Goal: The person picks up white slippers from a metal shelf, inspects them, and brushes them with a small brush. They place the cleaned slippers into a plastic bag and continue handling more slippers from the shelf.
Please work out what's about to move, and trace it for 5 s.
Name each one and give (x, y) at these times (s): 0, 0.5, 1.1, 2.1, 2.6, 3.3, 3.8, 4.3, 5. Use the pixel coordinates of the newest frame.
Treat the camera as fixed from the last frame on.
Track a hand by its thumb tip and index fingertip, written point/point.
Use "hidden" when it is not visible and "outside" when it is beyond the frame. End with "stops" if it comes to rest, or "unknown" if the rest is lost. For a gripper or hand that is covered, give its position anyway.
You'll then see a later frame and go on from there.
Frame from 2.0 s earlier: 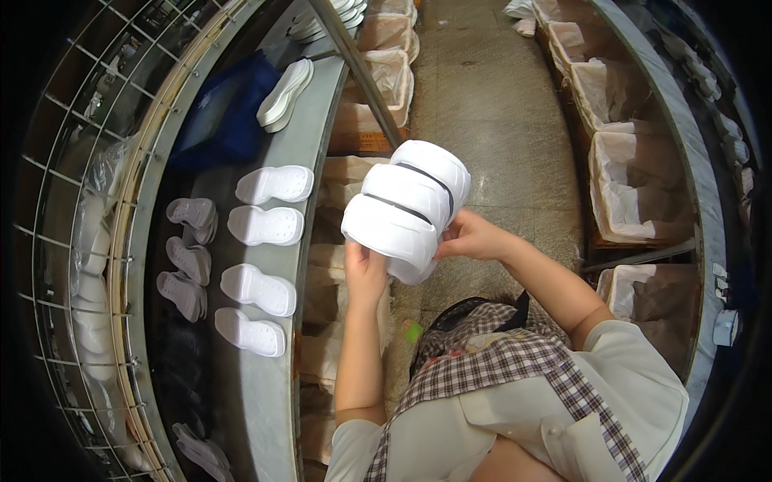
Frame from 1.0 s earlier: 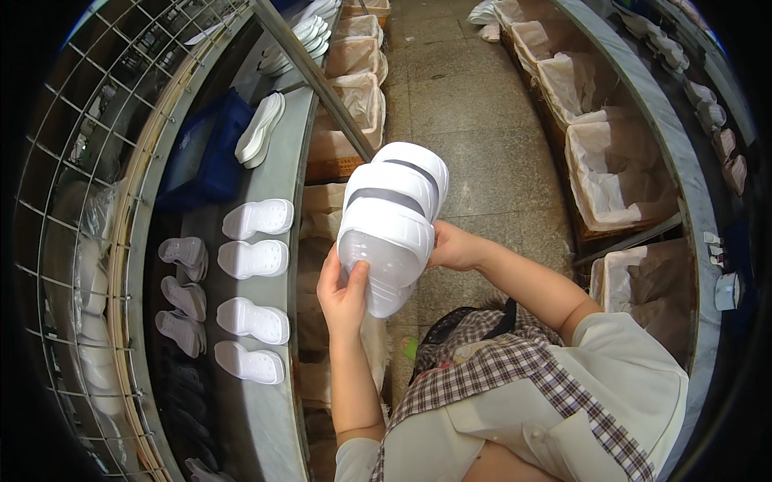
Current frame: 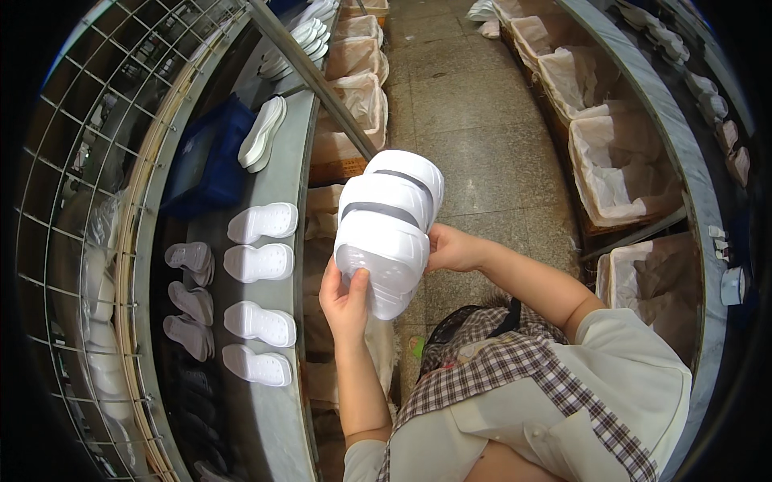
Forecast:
stack of white slipper soles: (386, 229) (359, 258) (348, 263) (355, 272) (349, 278) (256, 212) stops
stack of white slipper soles: (189, 259) (189, 259) (189, 259) (189, 259) (189, 259) (189, 259) (190, 258) (188, 258) (259, 303)
left hand: (364, 269)/(347, 245) (351, 267)/(347, 243) (347, 267)/(349, 247) (335, 279)/(341, 262) (338, 283)/(347, 270) (240, 217)/(252, 212) (201, 263)/(205, 274) (199, 268)/(204, 264) (292, 381)/(276, 354)
right hand: (415, 276)/(388, 238) (414, 245)/(384, 236) (416, 302)/(388, 246) (413, 260)/(385, 260) (409, 264)/(382, 260) (446, 272)/(435, 269) (435, 287)/(430, 287) (397, 308)/(395, 299) (287, 272)/(277, 256)

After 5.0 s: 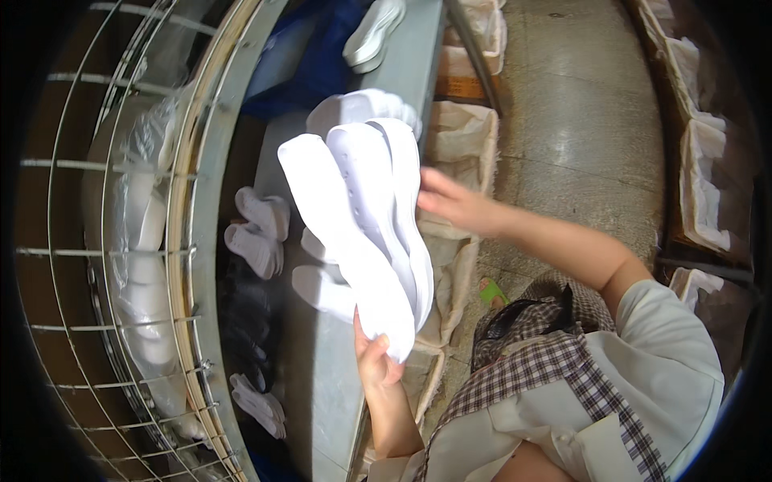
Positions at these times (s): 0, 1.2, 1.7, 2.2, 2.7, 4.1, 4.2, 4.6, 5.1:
stack of white slipper soles: (365, 235) (600, 207) (585, 225) (561, 207) (542, 213) (488, 247) (422, 227) (353, 161) (355, 163)
left hand: (389, 336)/(368, 294) (539, 230)/(532, 198) (523, 194)/(504, 149) (519, 205)/(507, 168) (494, 205)/(503, 182) (447, 229)/(465, 220) (391, 220)/(410, 210) (329, 169)/(343, 163) (274, 236)/(279, 236)
right hand: (415, 205)/(398, 178) (593, 255)/(563, 205) (567, 237)/(569, 185) (596, 227)/(577, 212) (561, 272)/(557, 198) (553, 242)/(518, 225) (556, 238)/(526, 221) (550, 261)/(534, 254) (503, 269)/(497, 268)

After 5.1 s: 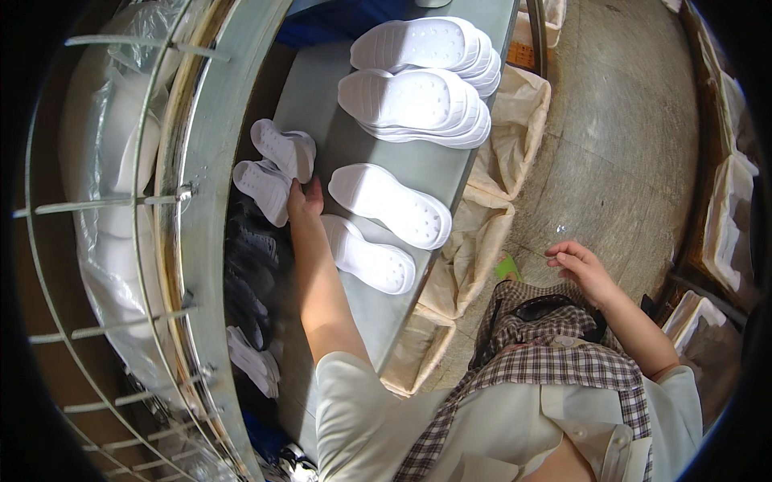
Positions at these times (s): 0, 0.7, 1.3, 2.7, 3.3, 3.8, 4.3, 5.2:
stack of white slipper soles: (283, 149) (277, 158) outside outside outside outside outside outside
left hand: (291, 178)/(296, 178) (291, 180)/(296, 171) (505, 412)/(512, 359) (475, 400)/(484, 371) (474, 420)/(477, 393) (473, 404)/(470, 378) (483, 404)/(498, 374) (465, 403)/(469, 373)
right hand: (559, 255)/(551, 252) (516, 295)/(516, 283) (571, 409)/(570, 339) (503, 456)/(517, 404) (504, 446)/(520, 400) (503, 444)/(520, 401) (531, 418)/(516, 430) (488, 463)/(498, 445)

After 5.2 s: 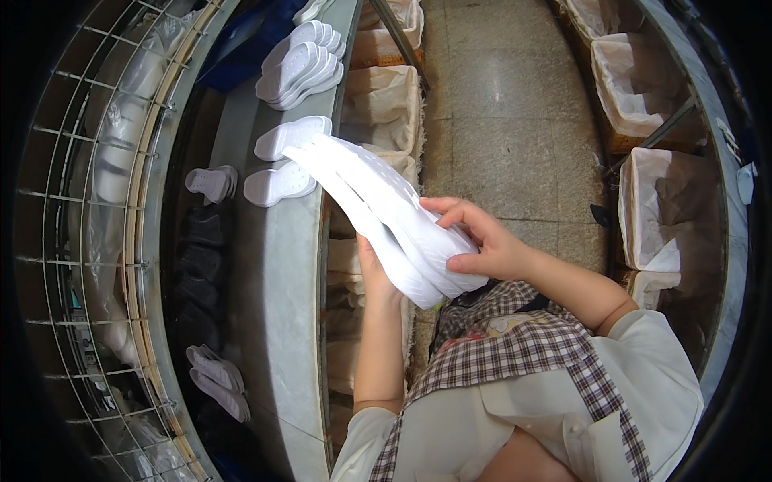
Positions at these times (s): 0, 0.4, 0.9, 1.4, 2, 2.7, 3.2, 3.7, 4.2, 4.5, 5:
stack of white slipper soles: (388, 219) (398, 209) (394, 199) (443, 190) (558, 212) (631, 137) (639, 72) (636, 63) (643, 71) (664, 83) (665, 80)
left hand: (387, 224)/(382, 204) (360, 239)/(382, 214) (341, 224)/(372, 186) (448, 184)/(467, 176) (552, 198)/(569, 213) (630, 126)/(643, 145) (642, 67)/(652, 85) (638, 59)/(646, 75) (648, 71)/(654, 84) (668, 80)/(675, 97) (665, 62)/(680, 83)
right hand: (447, 266)/(437, 227) (489, 190)/(446, 177) (491, 188)/(447, 187) (480, 242)/(484, 192) (561, 259)/(585, 229) unknown

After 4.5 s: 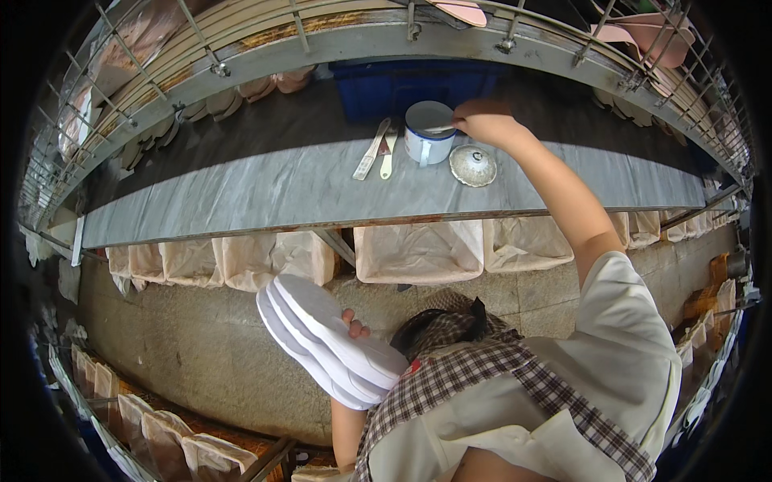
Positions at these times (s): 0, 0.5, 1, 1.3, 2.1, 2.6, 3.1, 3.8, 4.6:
stack of white slipper soles: (329, 341) (328, 353) (338, 365) (342, 366) (346, 364) (342, 369) (343, 373) (348, 373) (337, 375)
small white brush: (442, 128) (419, 130) (355, 345) (360, 342) (356, 325) (365, 343) (324, 270) (345, 347) (363, 370)
left hand: (321, 331)/(341, 317) (296, 335)/(320, 307) (324, 341)/(339, 334) (322, 336)/(339, 328) (324, 336)/(344, 328) (330, 344)/(352, 337) (326, 357)/(356, 336) (335, 352)/(371, 341) (318, 348)/(352, 330)
right hand: (459, 121)/(460, 121) (454, 147)/(448, 134) (388, 335)/(367, 325) (398, 338)/(381, 326) (396, 321)/(379, 309) (402, 341)/(383, 331) (378, 297)/(361, 280) (397, 353)/(377, 345) (401, 342)/(379, 336)

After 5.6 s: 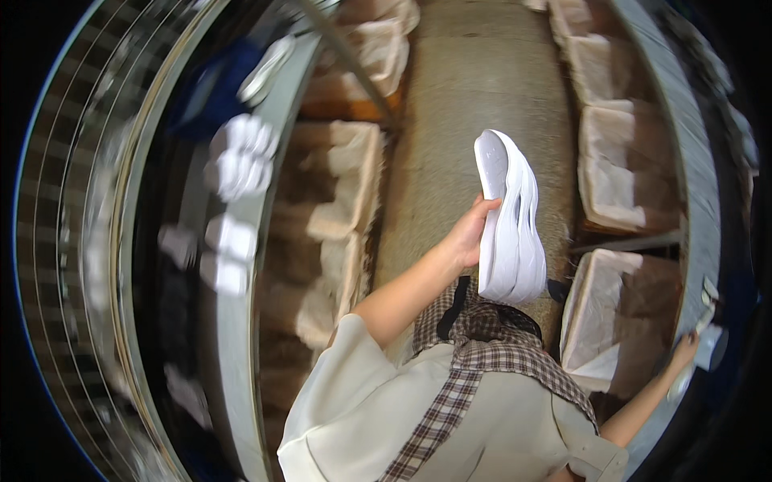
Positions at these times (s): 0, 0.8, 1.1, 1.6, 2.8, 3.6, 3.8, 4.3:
stack of white slipper soles: (509, 219) (226, 229) stops
stack of white slipper soles: (179, 246) (179, 246) (179, 246) (179, 238) (257, 409) (255, 415) (262, 423) (313, 432)
left hand: (496, 199)/(511, 194) (225, 225)/(227, 220) (196, 242)/(205, 247) (191, 237)/(193, 232) (255, 385)/(267, 358) (263, 385)/(278, 369) (273, 393)/(286, 373) (299, 385)/(337, 369)
right hand: (687, 335)/(693, 330) (452, 298)/(446, 289) (397, 310)/(391, 304) (369, 337)/(364, 330) (279, 421)/(279, 379) (275, 427)/(282, 386) (285, 436)/(290, 391) (337, 435)/(356, 386)

